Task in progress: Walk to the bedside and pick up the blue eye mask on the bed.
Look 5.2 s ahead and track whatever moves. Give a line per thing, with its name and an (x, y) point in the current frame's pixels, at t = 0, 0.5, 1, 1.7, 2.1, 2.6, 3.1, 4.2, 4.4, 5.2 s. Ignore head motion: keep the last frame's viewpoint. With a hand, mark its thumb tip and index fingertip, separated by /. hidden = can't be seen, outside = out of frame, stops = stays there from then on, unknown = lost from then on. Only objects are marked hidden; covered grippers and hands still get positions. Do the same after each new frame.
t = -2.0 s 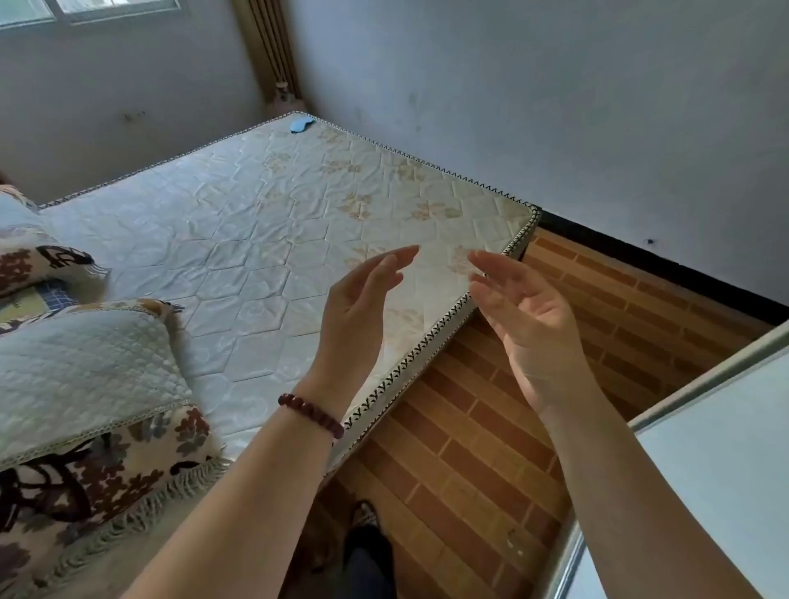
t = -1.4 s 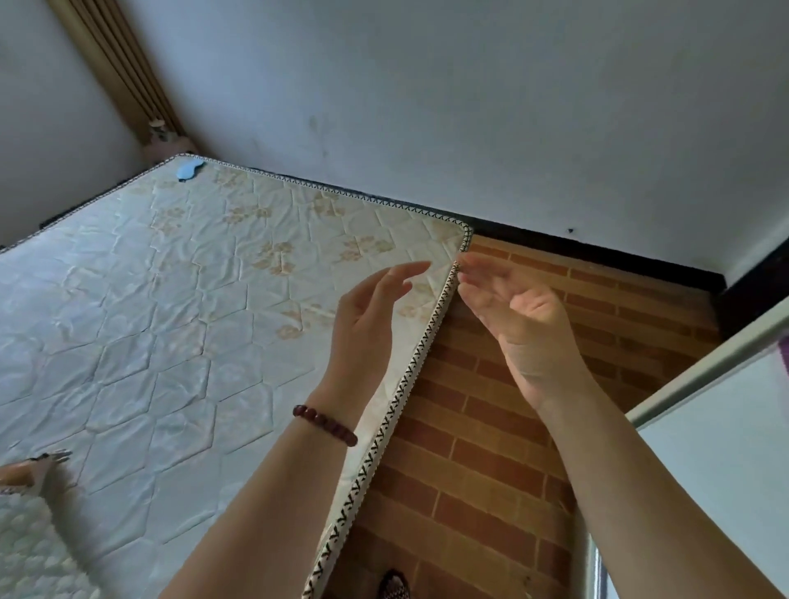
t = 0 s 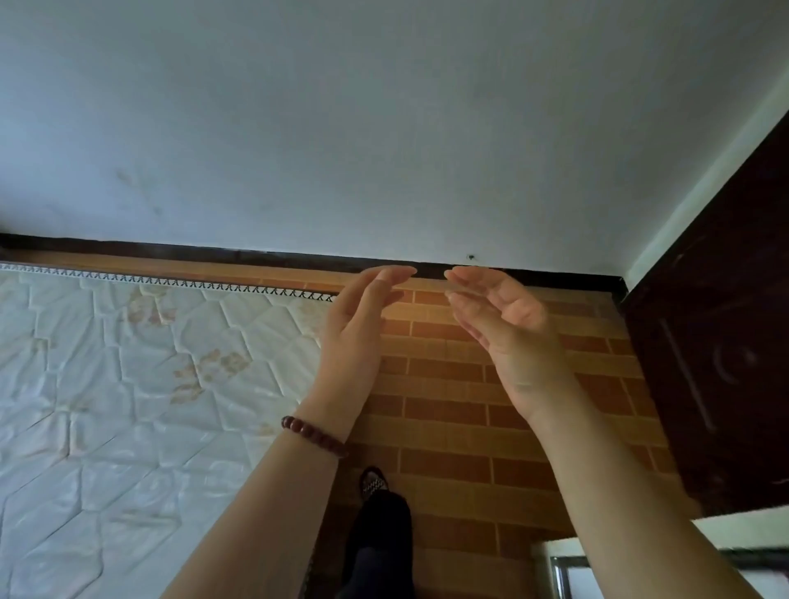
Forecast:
left hand: (387, 274)/(417, 270) (410, 126)/(430, 124) (398, 88)/(414, 87) (386, 47)/(398, 43) (335, 36)/(344, 31) (246, 24)/(256, 20) (170, 29)/(177, 27) outside/(2, 32) outside outside
right hand: (454, 296)/(453, 273) (445, 139)/(447, 129) (432, 92)/(433, 83) (414, 44)/(413, 44) (360, 26)/(356, 31) (271, 17)/(265, 19) (189, 15)/(182, 15) (13, 25)/(5, 29) outside outside

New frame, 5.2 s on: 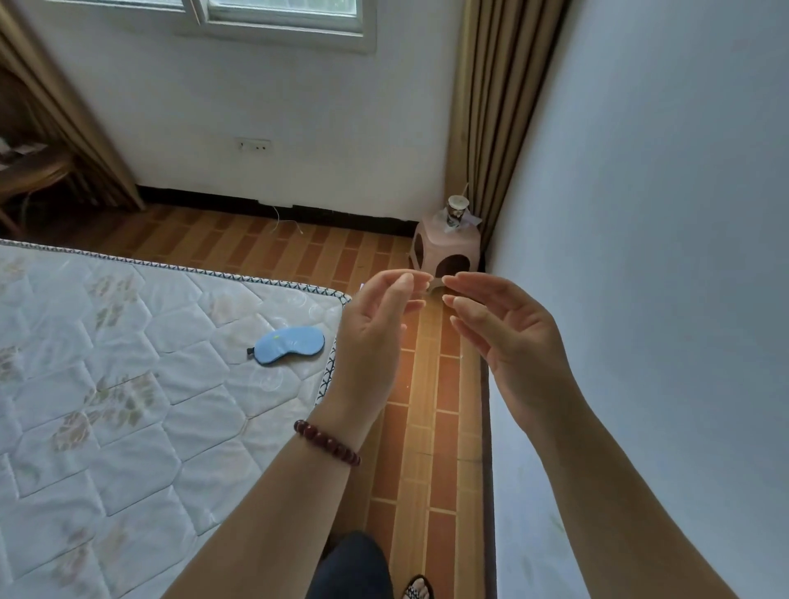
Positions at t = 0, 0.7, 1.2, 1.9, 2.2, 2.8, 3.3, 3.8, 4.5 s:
left hand: (407, 276)/(434, 281) (399, 111)/(417, 112) (446, 61)/(460, 62) (424, 36)/(435, 35) (380, 12)/(389, 15) (290, 0)/(298, 1) outside (207, 20)/(207, 10) (145, 29)/(142, 19)
right hand: (455, 300)/(454, 277) (427, 121)/(426, 114) (468, 70)/(468, 56) (445, 43)/(443, 33) (397, 18)/(396, 10) (307, 2)/outside outside (218, 11)/(212, 5) (155, 22)/(147, 16)

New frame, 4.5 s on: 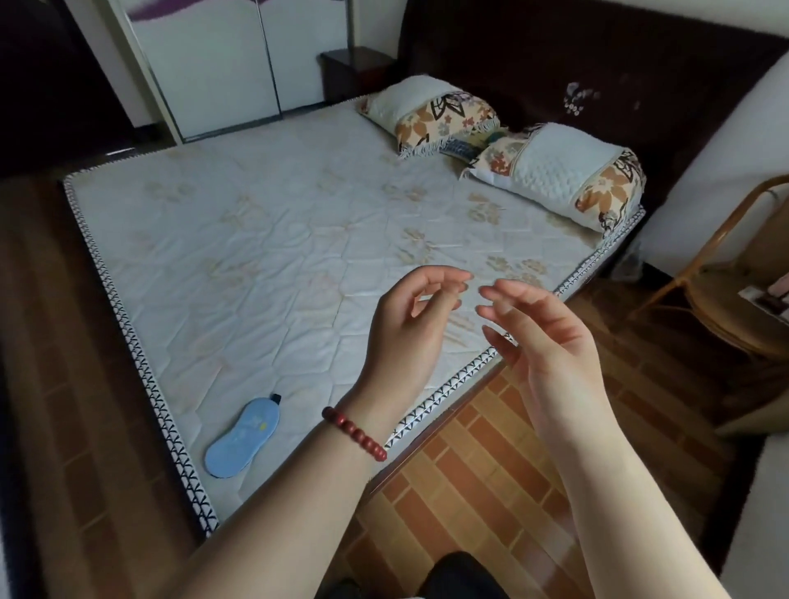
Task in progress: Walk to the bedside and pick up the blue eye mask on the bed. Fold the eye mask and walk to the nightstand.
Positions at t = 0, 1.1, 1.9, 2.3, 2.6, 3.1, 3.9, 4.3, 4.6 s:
left hand: (457, 282)/(477, 276) (197, 279)/(204, 265) (158, 408)/(131, 395) (198, 429)/(193, 416) (213, 450)/(208, 439) (247, 470)/(244, 464) (250, 472)/(250, 462) (260, 457)/(249, 441) (255, 456)/(249, 445)
right hand: (493, 306)/(495, 288) (246, 278)/(229, 264) (177, 393)/(159, 381) (220, 420)/(210, 416) (229, 444)/(220, 444) (265, 470)/(256, 463) (263, 461)/(261, 461) (265, 448)/(251, 447) (263, 447)/(249, 443)

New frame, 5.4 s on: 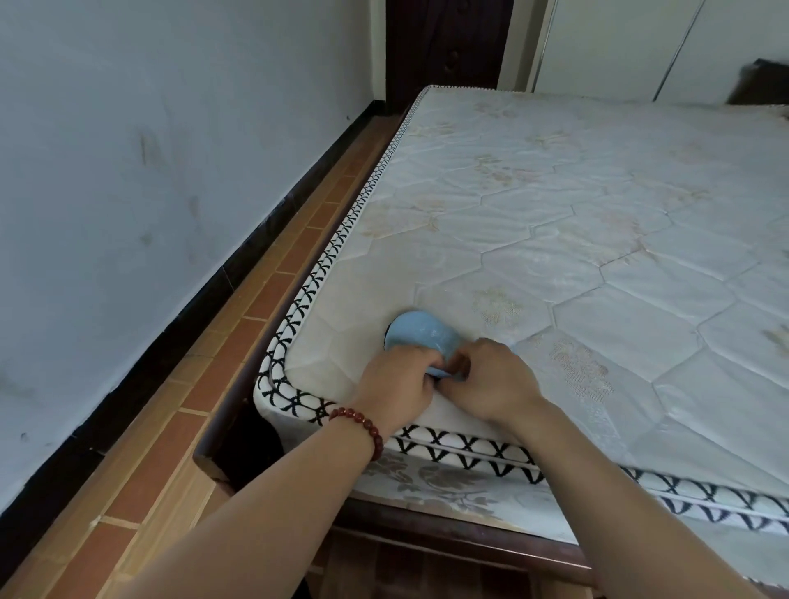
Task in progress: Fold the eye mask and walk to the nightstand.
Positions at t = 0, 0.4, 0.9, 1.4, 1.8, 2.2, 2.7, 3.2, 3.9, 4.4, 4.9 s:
blue eye mask: (432, 343) (444, 360) (453, 365) (455, 362) (454, 351) (459, 335) (468, 335) (457, 334) (460, 350) (458, 339) (469, 222)
left hand: (425, 371)/(446, 365) (415, 367)/(437, 346) (457, 398)/(443, 337) (439, 358)/(442, 330) (441, 341)/(436, 314) (437, 313)/(433, 317) (464, 350)/(448, 331) (447, 339)/(449, 331) (442, 329)/(450, 331) (429, 306)/(433, 304) (429, 144)/(431, 167)
right hand: (434, 376)/(454, 384) (459, 362)/(463, 339) (463, 371)/(461, 367) (460, 347)/(465, 335) (462, 342)/(463, 342) (479, 318)/(479, 334) (469, 329)/(493, 327) (442, 348)/(457, 338) (476, 326)/(457, 329) (483, 313)/(463, 314) (527, 111)/(474, 165)

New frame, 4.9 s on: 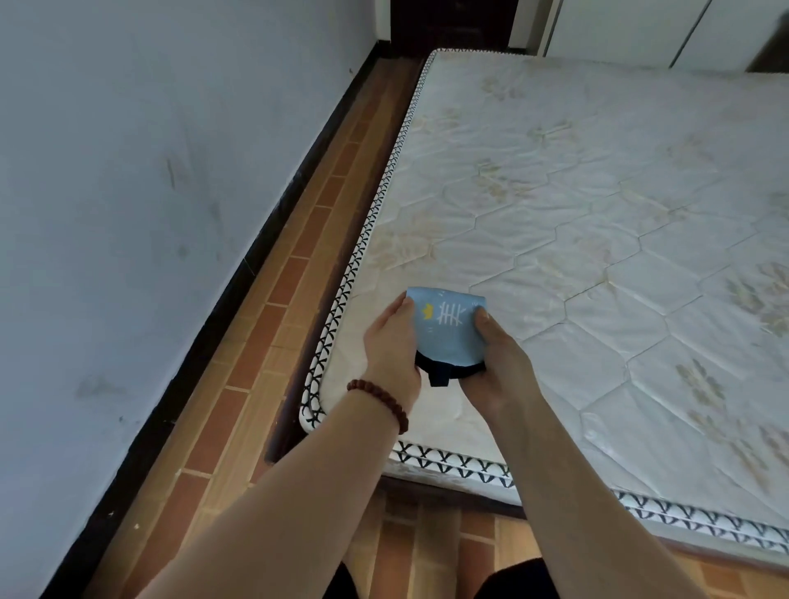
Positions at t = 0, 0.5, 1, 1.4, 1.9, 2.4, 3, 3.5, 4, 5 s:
blue eye mask: (446, 330) (526, 121) (501, 47) outside outside outside outside outside outside outside
left hand: (417, 303)/(419, 301) (449, 48)/(467, 84) outside/(385, 11) unknown
right hand: (477, 304)/(447, 311) (608, 14)/(513, 72) outside outside outside outside outside outside outside outside

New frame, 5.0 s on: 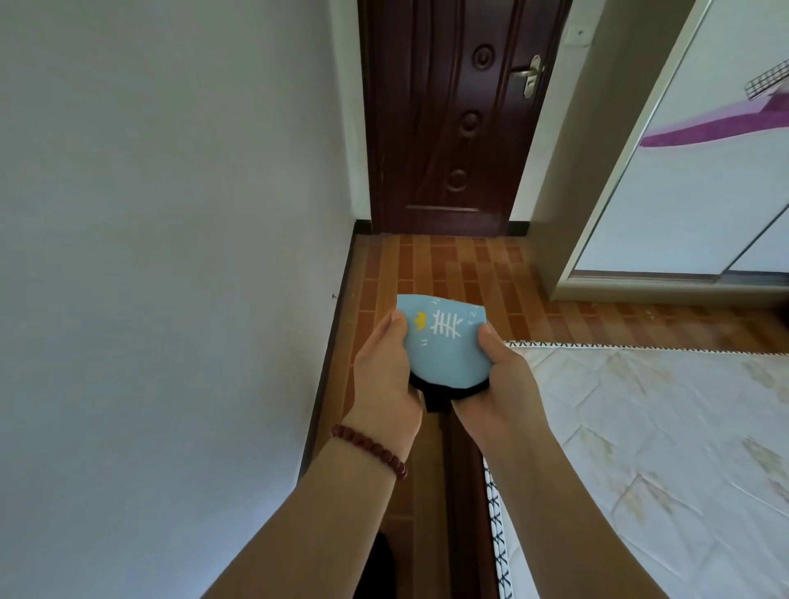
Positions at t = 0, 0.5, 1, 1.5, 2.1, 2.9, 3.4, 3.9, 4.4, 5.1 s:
blue eye mask: (444, 345) (412, 205) (453, 142) (483, 114) (545, 94) (694, 98) (775, 95) outside outside outside
left hand: (407, 314)/(419, 312) (399, 186)/(401, 186) (442, 129)/(446, 128) (478, 100)/(478, 99) (542, 78)/(545, 79) (695, 81)/(698, 87) (784, 76)/(786, 81) outside outside outside
right hand: (473, 323)/(455, 316) (429, 189)/(418, 189) (464, 129)/(454, 134) (493, 104)/(485, 110) (553, 88)/(548, 92) (708, 87)/(703, 95) outside/(784, 98) outside outside outside

